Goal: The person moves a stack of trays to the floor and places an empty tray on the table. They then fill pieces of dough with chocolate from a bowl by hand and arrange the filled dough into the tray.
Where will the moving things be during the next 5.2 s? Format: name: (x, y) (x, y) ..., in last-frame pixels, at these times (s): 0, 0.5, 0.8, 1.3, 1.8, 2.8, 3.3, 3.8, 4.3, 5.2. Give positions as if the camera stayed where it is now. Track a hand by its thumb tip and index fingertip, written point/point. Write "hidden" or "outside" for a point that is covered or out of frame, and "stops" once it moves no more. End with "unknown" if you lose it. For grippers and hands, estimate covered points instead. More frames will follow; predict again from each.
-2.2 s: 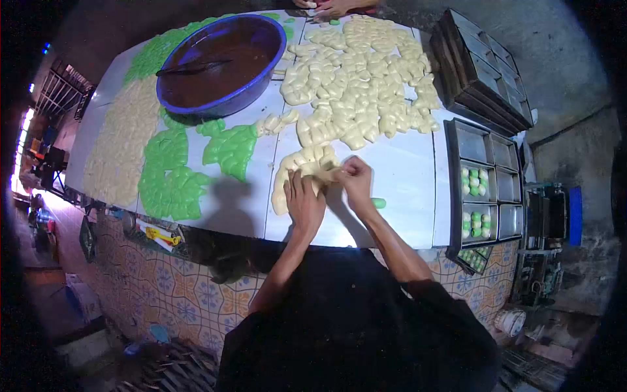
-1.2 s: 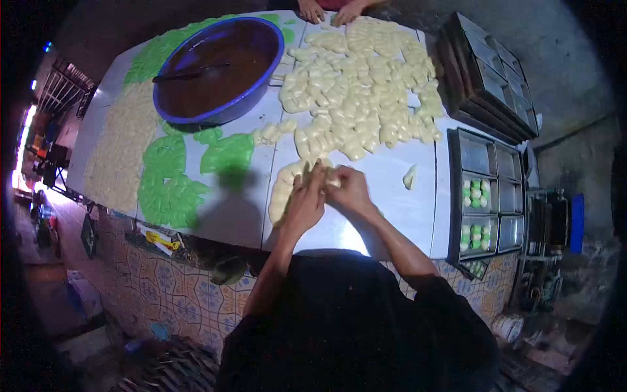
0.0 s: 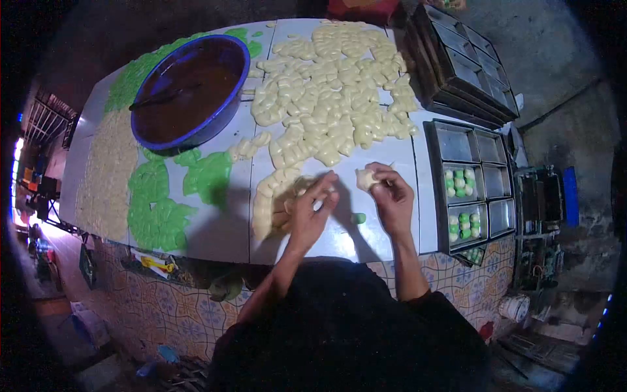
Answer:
cream dough bun: (373, 178) (373, 178) (373, 178) (373, 178) (373, 178) (373, 178) (373, 178) (348, 183) (315, 189) (209, 125)
cream dough bun: (366, 179) (314, 191) (226, 92) (245, 128) (319, 198) (358, 209) stops
left hand: (338, 191)/(334, 176) (282, 187)/(302, 177) (194, 78)/(219, 79) (215, 89)/(249, 110) (311, 199)/(312, 183) (292, 219)/(291, 215) (208, 228)/(205, 223) (220, 208)/(222, 204) (307, 188)/(310, 177) (213, 91)/(217, 125)
right hand: (372, 184)/(372, 174) (295, 188)/(290, 174) (302, 149)/(289, 130) (287, 145)/(284, 137) (326, 201)/(321, 189) (373, 205)/(364, 194) (266, 184)/(257, 175) (332, 161)/(332, 151) (319, 186)/(316, 171) (278, 149)/(280, 129)

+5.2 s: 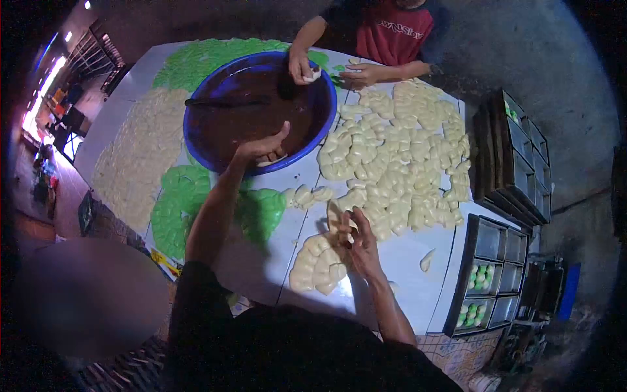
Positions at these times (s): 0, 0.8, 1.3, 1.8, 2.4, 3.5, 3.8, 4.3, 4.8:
cream dough bun: (271, 158) (367, 291) (382, 332) (385, 303) stops
tapered green dough piece: hidden hidden hidden hidden hidden (305, 213) (466, 278) (438, 273) (438, 273)
left hand: (288, 126)/(281, 162) (368, 294)/(371, 285) (390, 329)/(393, 303) (374, 291)/(371, 289) (245, 269)/(249, 267) (268, 204)/(271, 196) (264, 194)/(263, 185) (268, 202)/(269, 194) (265, 203)/(263, 194)
right hand: (357, 237)/(355, 204) (382, 293)/(386, 283) (386, 332)/(387, 311) (400, 305)/(415, 286) (307, 243)/(301, 230) (319, 211)/(322, 207) (473, 273)/(476, 259) (275, 212)/(276, 195) (280, 183)/(281, 178)

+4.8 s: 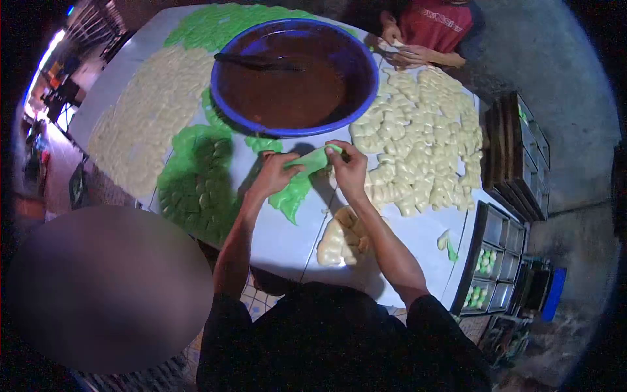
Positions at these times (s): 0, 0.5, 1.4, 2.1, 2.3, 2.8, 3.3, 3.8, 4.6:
small green dough piece: (315, 159) (342, 163) (419, 230) stops
leaf-shaped green dough piece: hidden hidden hidden (405, 172) (473, 223) (432, 251) stops
green dough piece: hidden hidden hidden hidden hidden hidden (385, 204) (448, 224) (448, 224)
left hand: (302, 169)/(299, 160) (337, 171)/(332, 163) (304, 153)/(309, 150) (303, 162)/(300, 151) (302, 155)/(302, 144) (293, 151)/(284, 136) (313, 205)/(313, 183) (310, 212)/(304, 198) (279, 227)/(272, 216)
right hand: (328, 147)/(327, 143) (356, 147)/(347, 139) (414, 225)/(424, 212) (404, 169)/(405, 160) (481, 228)/(495, 202) (325, 207)/(326, 189) (415, 197)/(413, 196) (413, 228)/(416, 217) (451, 288)/(462, 279)

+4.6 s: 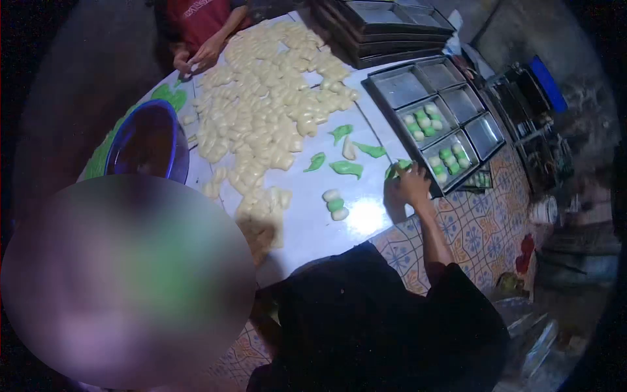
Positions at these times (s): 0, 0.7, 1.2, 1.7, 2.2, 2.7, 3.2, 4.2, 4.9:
left hand: (202, 266)/(196, 262) (342, 235)/(304, 221) (314, 226)/(298, 210) (222, 255)/(215, 239) (202, 261)/(195, 255) (227, 276)/(221, 269) (225, 275)/(217, 272) (202, 272)/(183, 272) (186, 244)/(183, 237)
right hand: (399, 181)/(404, 163) (308, 217)/(297, 228) (398, 181)/(394, 176) (247, 245)/(231, 246) (257, 244)/(250, 246) (213, 241)/(206, 220) (232, 259)/(232, 256) (199, 243)/(193, 238) (194, 242)/(193, 241)

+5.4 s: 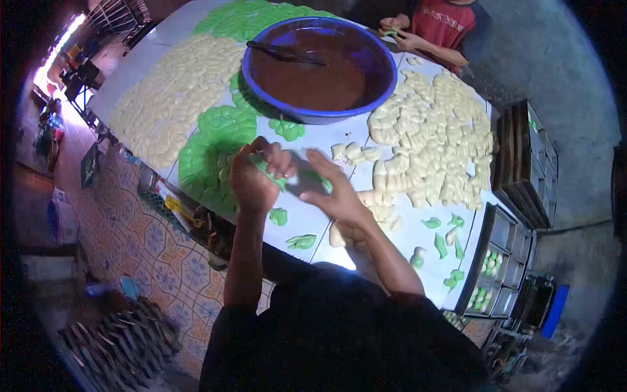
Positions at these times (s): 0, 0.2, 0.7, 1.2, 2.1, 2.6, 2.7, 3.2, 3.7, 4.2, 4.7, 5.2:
long green dough piece: (271, 174) (308, 187) (381, 227) (440, 257) (439, 253) (440, 269) (435, 276) (494, 318) (463, 295) (433, 272) stops
green dough bun: hidden hidden hidden hidden hidden hidden hidden (388, 248) (429, 284) (423, 302) (418, 300) (409, 279)
left hand: (244, 143)/(261, 158) (269, 129)/(277, 153) (363, 184)/(370, 152) (455, 254)/(450, 259) (440, 247)/(438, 243) (446, 271)/(440, 276) (439, 275)/(432, 281) (394, 226)/(398, 230) (436, 278)/(437, 260) (424, 289)/(419, 299) (414, 277)/(413, 289) (421, 271)/(419, 257)
right hand: (303, 190)/(307, 150) (314, 208)/(307, 195) (420, 267)/(413, 235) (456, 265)/(468, 242) (459, 266)/(469, 236) (454, 278)/(459, 259) (446, 285)/(448, 272) (506, 330)/(501, 317) (450, 289)/(454, 278) (428, 304)/(429, 294) (431, 312)/(430, 307) (431, 307)/(447, 292)

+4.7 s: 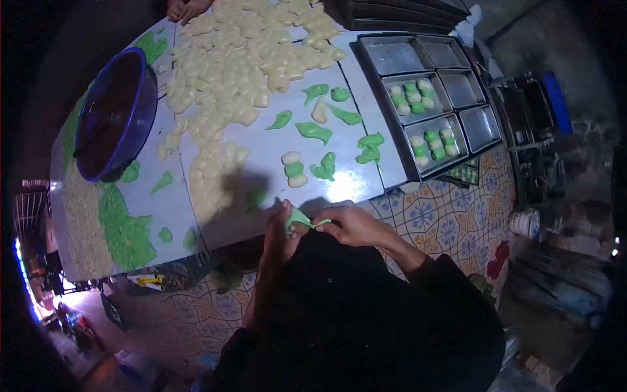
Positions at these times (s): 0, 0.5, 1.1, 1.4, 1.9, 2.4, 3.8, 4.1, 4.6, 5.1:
long green dough piece: (324, 167) (324, 167) (324, 167) (324, 167) (324, 167) (324, 167) (324, 167) (324, 167) (339, 160) (356, 138)
green dough bun: (299, 219) (266, 207) (291, 194) (267, 183) (191, 133) hidden (323, 215) (321, 185) (321, 177) (321, 177)
left hand: (280, 197)/(290, 208) (268, 189)/(266, 173) (261, 175)/(280, 156) (264, 180)/(266, 174) (130, 165)/(169, 127) (120, 105)/(131, 111) (307, 210)/(305, 202) (269, 202)/(266, 197) (314, 181)/(320, 172) (314, 186)/(317, 172)
right hand: (322, 224)/(317, 219) (359, 202)/(363, 173) (297, 200)/(289, 181) (275, 186)/(264, 170) (211, 172)/(203, 133) (214, 154)/(214, 134) (327, 212)/(313, 195) (335, 185)/(318, 168) (356, 143)/(353, 137) (364, 130)/(360, 124)

